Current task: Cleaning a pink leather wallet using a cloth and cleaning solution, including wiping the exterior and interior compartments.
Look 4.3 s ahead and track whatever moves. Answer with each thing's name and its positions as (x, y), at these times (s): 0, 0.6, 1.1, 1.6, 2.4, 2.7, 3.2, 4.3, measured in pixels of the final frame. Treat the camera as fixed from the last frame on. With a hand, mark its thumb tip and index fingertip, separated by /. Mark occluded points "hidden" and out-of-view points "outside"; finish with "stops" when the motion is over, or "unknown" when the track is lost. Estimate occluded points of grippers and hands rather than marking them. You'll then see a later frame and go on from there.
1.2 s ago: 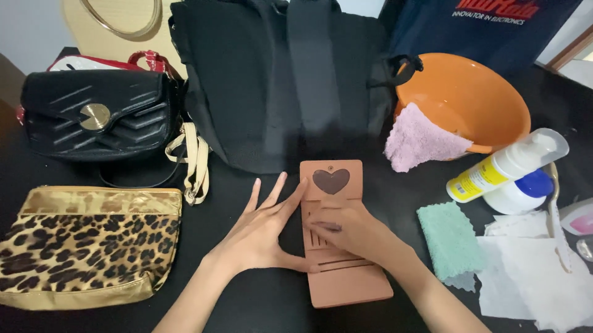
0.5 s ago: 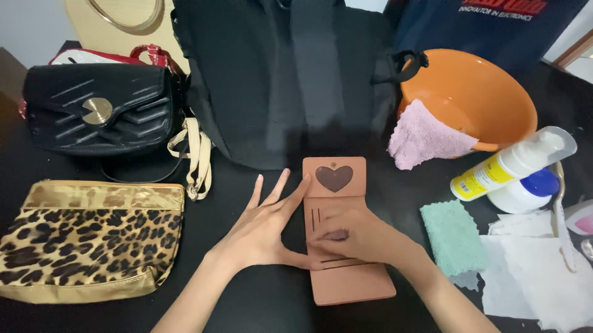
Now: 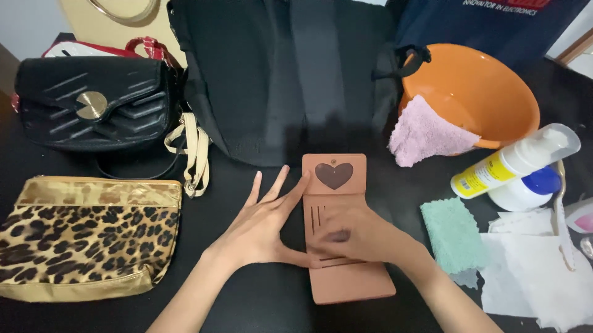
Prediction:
small purple cleaning brush: (333, 237) (334, 225) (335, 234) (333, 236) (327, 219) (331, 228) (333, 233) (336, 223)
right hand: (315, 247)/(320, 255) (319, 229)/(311, 225) (331, 242)/(316, 243) (331, 243)/(310, 241) (327, 225)/(307, 216) (322, 239)/(307, 236) (321, 243)/(309, 234) (322, 226)/(313, 233)

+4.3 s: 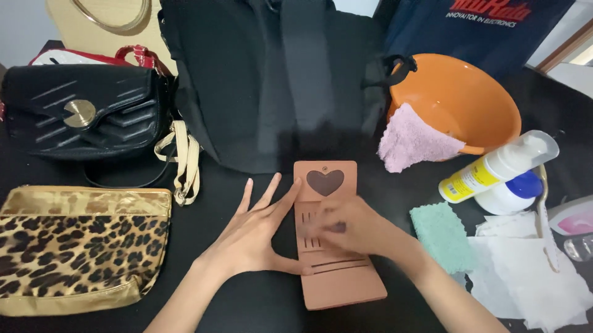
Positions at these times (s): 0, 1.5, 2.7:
right hand: (313, 230)/(305, 238) (313, 216)/(304, 213) (313, 233)/(308, 235)

